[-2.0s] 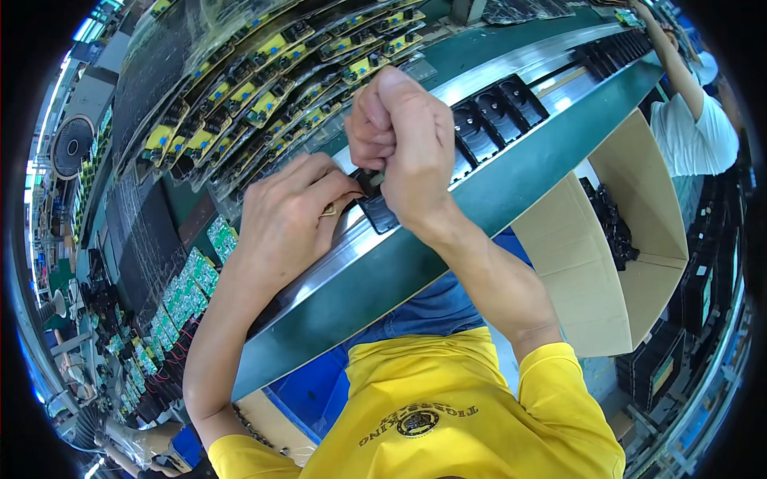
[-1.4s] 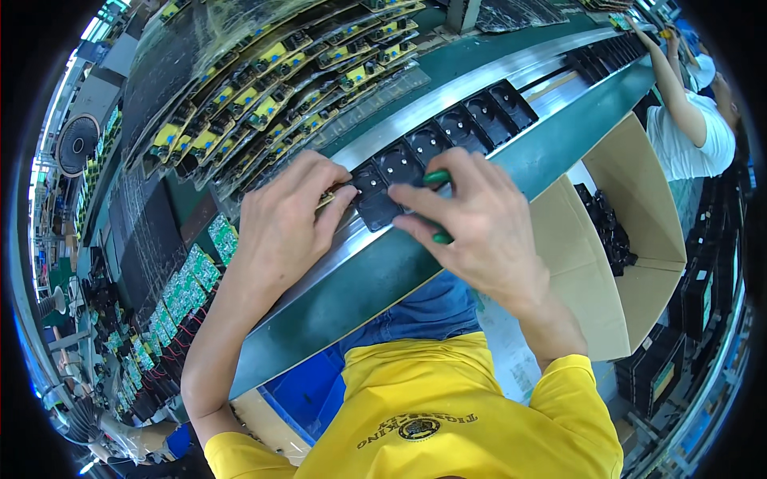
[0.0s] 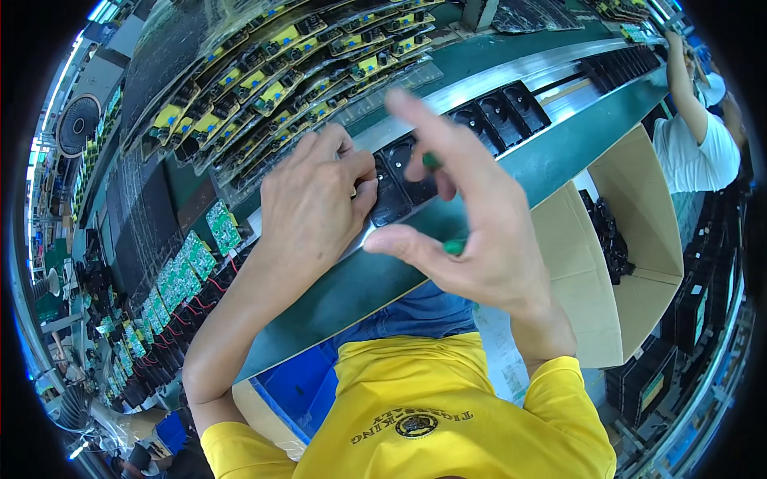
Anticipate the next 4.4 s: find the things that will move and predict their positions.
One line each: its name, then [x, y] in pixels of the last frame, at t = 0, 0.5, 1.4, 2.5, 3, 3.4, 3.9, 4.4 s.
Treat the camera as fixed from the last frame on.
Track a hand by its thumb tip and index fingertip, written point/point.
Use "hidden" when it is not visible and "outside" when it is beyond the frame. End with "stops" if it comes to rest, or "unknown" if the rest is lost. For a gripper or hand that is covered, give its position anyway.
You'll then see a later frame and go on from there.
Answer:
green-handled pliers: [441, 201] [387, 132] [433, 212] [523, 127] [521, 136] [490, 188] [457, 197] [429, 209]
small circuit board with wires: hidden hidden [375, 127] [243, 197] stops
small circuit board with wires: hidden hidden hidden hidden [246, 5] [296, 237] [324, 183] [315, 181]
black plastic casing: [388, 195] [388, 195] [383, 188] [274, 266] [274, 266] hidden hidden hidden
black plastic casing: [412, 168] [412, 168] [412, 168] [384, 193] [380, 192] [383, 189] [385, 187] [379, 188]
black plastic casing: [443, 143] [443, 143] [443, 143] [416, 172] [415, 162] stops
black plastic casing: [475, 129] [475, 129] [475, 129] [445, 154] [447, 143] stops
black plastic casing: [502, 117] [502, 117] [502, 117] [473, 137] [475, 134] [478, 131] stops
black plastic casing: [526, 108] [526, 108] [526, 108] [500, 117] [504, 117] stops
left hand: [361, 178]/[356, 179] [367, 188]/[365, 180] [365, 146]/[369, 115] outside [264, 14]/outside [344, 262]/[347, 179] [353, 186]/[350, 181] [341, 184]/[333, 180]
right hand: [379, 209]/[384, 161] [403, 57]/[359, 85] [408, 223]/[399, 207] [487, 132]/[498, 117] [438, 134]/[453, 61] [371, 211]/[358, 179] [417, 207]/[414, 183] [399, 219]/[401, 198]

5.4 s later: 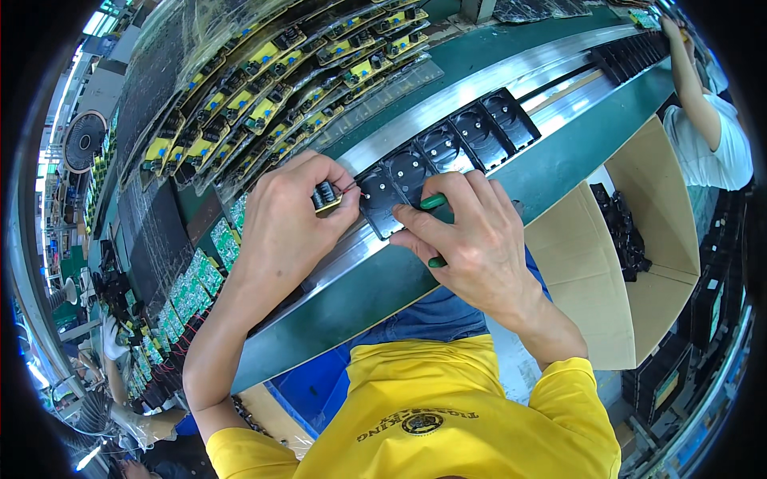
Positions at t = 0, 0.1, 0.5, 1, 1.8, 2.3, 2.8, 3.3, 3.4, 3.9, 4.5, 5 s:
green-handled pliers: [436, 220] [436, 220] [438, 220] [396, 141] [448, 211] [449, 213] [450, 214] [402, 146] [392, 147] [390, 180] [441, 213] [276, 377]
small circuit board with wires: [327, 196] [332, 198] [328, 202] [334, 209] [336, 203] [341, 198] [364, 199] hidden hidden hidden [324, 137] [245, 227]
black plastic casing: [382, 202] [382, 202] [383, 202] [382, 204] [386, 201] [388, 204] [391, 206] [396, 206] [396, 206] [396, 206] [414, 186] [366, 218]
left hand: [346, 199]/[339, 192] [351, 201]/[343, 194] [348, 203]/[348, 194] [343, 200]/[354, 197] [358, 196]/[354, 195] [360, 187]/[359, 184] [371, 187]/[368, 186] [368, 194]/[362, 194] [369, 193]/[363, 193] [374, 194]/[367, 193] [383, 172]/[380, 148] [348, 292]/[300, 237]

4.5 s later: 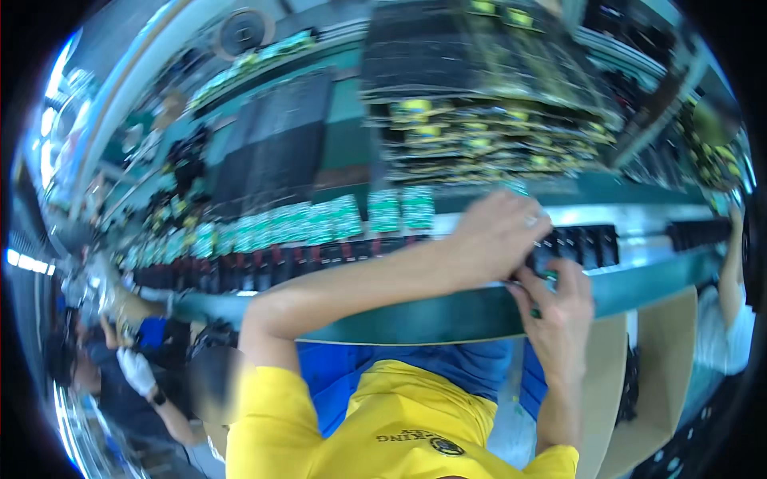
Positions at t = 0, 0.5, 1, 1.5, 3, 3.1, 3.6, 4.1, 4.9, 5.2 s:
green-handled pliers: [546, 283] [500, 303] [392, 305] [398, 309] [521, 319] [579, 323] [692, 233] [663, 244] [575, 179] [558, 174]
small circuit board with wires: [418, 207] [418, 207] [396, 212] [379, 212] [290, 230] stops
small circuit board with wires: [515, 192] [434, 208] [419, 210] [407, 211] [316, 227] stops
small circuit board with wires: [519, 18] [519, 18] [519, 18] [519, 18] [519, 18] [519, 18] [519, 18] [512, 23] [503, 30] [451, 29]
worn black tray sheet: [479, 50] [479, 50] [479, 50] [479, 50] [479, 50] [479, 50] [479, 50] [479, 50] [492, 65] [492, 63]
black plastic casing: [419, 249] [419, 249] [411, 261] [393, 260] [308, 268] stops
black plastic casing: [537, 257] [495, 260] [450, 262] [435, 261] [328, 272] stops
black plastic casing: [570, 245] [570, 245] [570, 245] [570, 245] [570, 245] [570, 245] [570, 245] [556, 252] [569, 253] [569, 253]
left hand: [523, 237]/[534, 220] [470, 299]/[487, 241] [396, 302]/[371, 273] [404, 300]/[379, 276] [503, 350]/[495, 314] [514, 347]/[514, 319] [485, 44]/[470, 44] [532, 41]/[532, 25] [507, 40]/[497, 18] [409, 37]/[387, 35]
right hand: [523, 290]/[525, 273] [487, 401]/[527, 201] [393, 248]/[379, 180] [392, 237]/[381, 188] [487, 336]/[515, 272] [589, 292]/[592, 266] [688, 228]/[694, 233] [657, 240]/[669, 232] [549, 109]/[534, 130] [545, 100]/[526, 118]

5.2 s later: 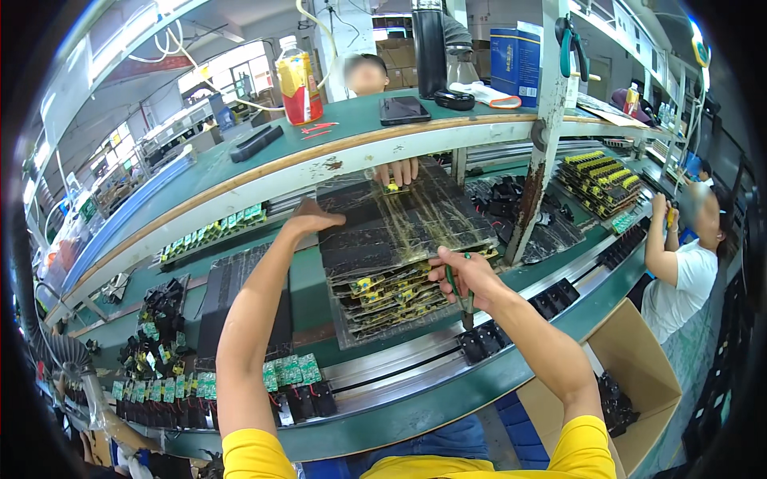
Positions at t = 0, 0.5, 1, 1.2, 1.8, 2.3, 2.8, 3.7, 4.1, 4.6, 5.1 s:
green-handled pliers: [460, 293] [450, 284] hidden hidden hidden hidden outside [523, 468] [506, 455] [517, 417] [445, 382]
small circuit board with wires: [369, 207] [309, 225] [315, 225] [323, 243] [595, 332] hidden hidden [487, 461] [494, 454] [478, 418] [395, 410]
worn black tray sheet: [401, 222] [398, 206] [406, 205] [415, 219] [677, 361] hidden [548, 460] hidden hidden hidden hidden
left hand: [341, 220]/[325, 219] [332, 206]/[326, 212] [332, 198]/[331, 198] [325, 210]/[323, 206] [608, 341]/[669, 318] unknown
right hand: [438, 249]/[430, 264] [442, 234]/[430, 245] [417, 271]/[421, 248] [434, 241]/[411, 219] unknown

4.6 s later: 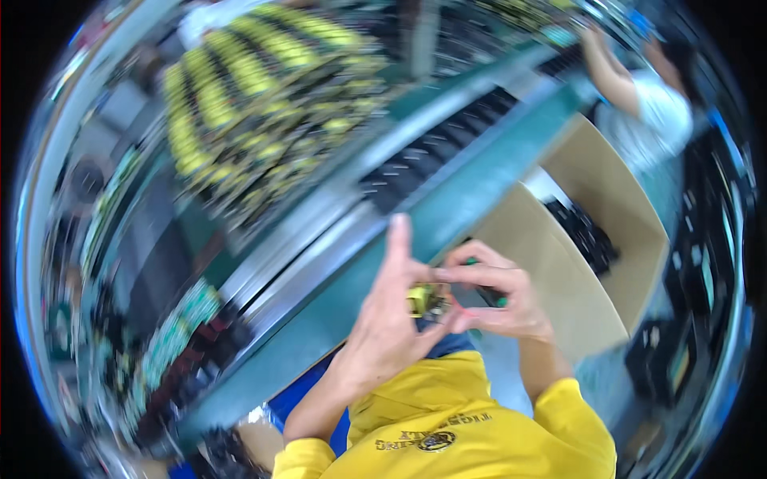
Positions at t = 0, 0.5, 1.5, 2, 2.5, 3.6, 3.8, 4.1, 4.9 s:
green-handled pliers: [485, 285] [344, 263] [470, 126] [366, 264] [351, 268] [352, 269] [353, 269] [353, 269] [332, 205]
small circuit board with wires: [424, 301] [292, 333] [277, 268] [260, 262] [267, 263] [268, 263] [268, 263] [267, 264] [277, 269]
black plastic casing: [381, 192] [381, 192] [325, 260] [304, 260] [304, 261] [307, 263] [308, 263] [309, 263] [301, 261]
black plastic casing: [401, 175] [401, 175] [346, 241] [320, 236] stops
black plastic casing: [422, 158] [422, 158] [370, 222] [343, 215] stops
black plastic casing: [441, 143] [441, 143] [387, 201] [364, 198] stops
black plastic casing: [460, 129] [460, 129] [411, 182] [390, 181] stops
black plastic casing: [476, 119] [476, 119] [431, 164] [411, 164] stops
black plastic casing: [489, 109] [489, 109] [448, 146] [455, 145] stops
black plastic casing: [502, 99] [502, 99] [460, 129] [471, 131] stops
left hand: [445, 304]/[427, 226] [319, 331]/[315, 305] [297, 261]/[298, 263] [277, 257]/[275, 256] [281, 261]/[277, 258] [282, 262]/[278, 258] [282, 263]/[277, 258] [282, 262]/[278, 259] [286, 269]/[290, 264]
right hand: [449, 326]/[438, 282] [322, 312]/[313, 307] [451, 133]/[466, 129] [342, 273]/[336, 254] [329, 275]/[328, 266] [330, 276]/[329, 268] unknown

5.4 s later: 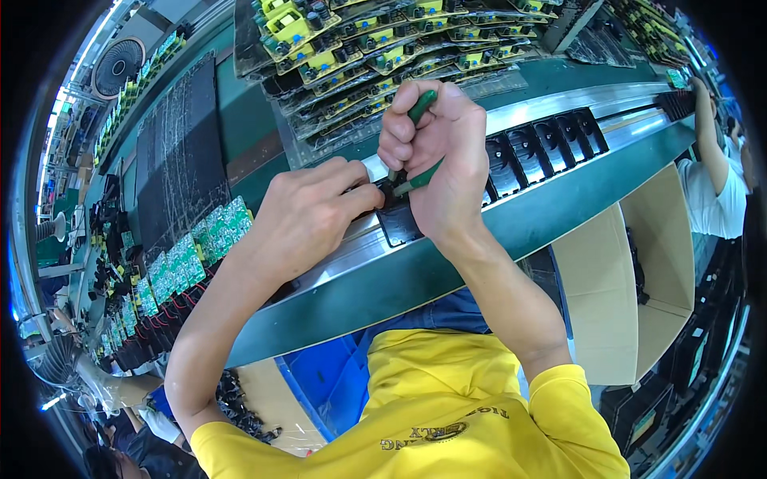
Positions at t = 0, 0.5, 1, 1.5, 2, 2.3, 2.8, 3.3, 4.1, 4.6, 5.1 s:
green-handled pliers: [407, 153] [482, 166] [441, 234] [442, 234] [442, 235] [443, 234] [434, 152] [438, 212] [440, 305] [618, 191] [613, 129]
small circuit board with wires: [351, 209] [353, 208] [355, 208] [354, 204] [359, 204] [372, 206] [376, 213] [373, 204] [362, 132] [256, 202] hidden
black plastic casing: [399, 217] [399, 217] [396, 211] [398, 211] [399, 211] [401, 210] [409, 214] [409, 209] [408, 202] [295, 260] [241, 294]
black plastic casing: [530, 153] [530, 153] [530, 153] [530, 153] [530, 153] [530, 153] [530, 153] [530, 153] [530, 153] [530, 153] [514, 153]
left hand: [363, 206]/[369, 202] [368, 208]/[368, 204] [374, 203]/[375, 197] [374, 201]/[376, 195] [373, 199]/[374, 194] [381, 194]/[383, 192] [382, 205]/[381, 203] [381, 206]/[383, 195] [355, 190]/[381, 149] [271, 257]/[285, 236] [224, 261]/[229, 239]
right hand: [438, 87]/[399, 108] [444, 135]/[409, 113] [429, 238]/[419, 224] [428, 238]/[418, 225] [429, 237]/[419, 224] [431, 237]/[419, 221] [452, 85]/[390, 103] [385, 102]/[370, 126] [415, 314]/[420, 305] [584, 177]/[588, 160] [593, 119]/[600, 126]

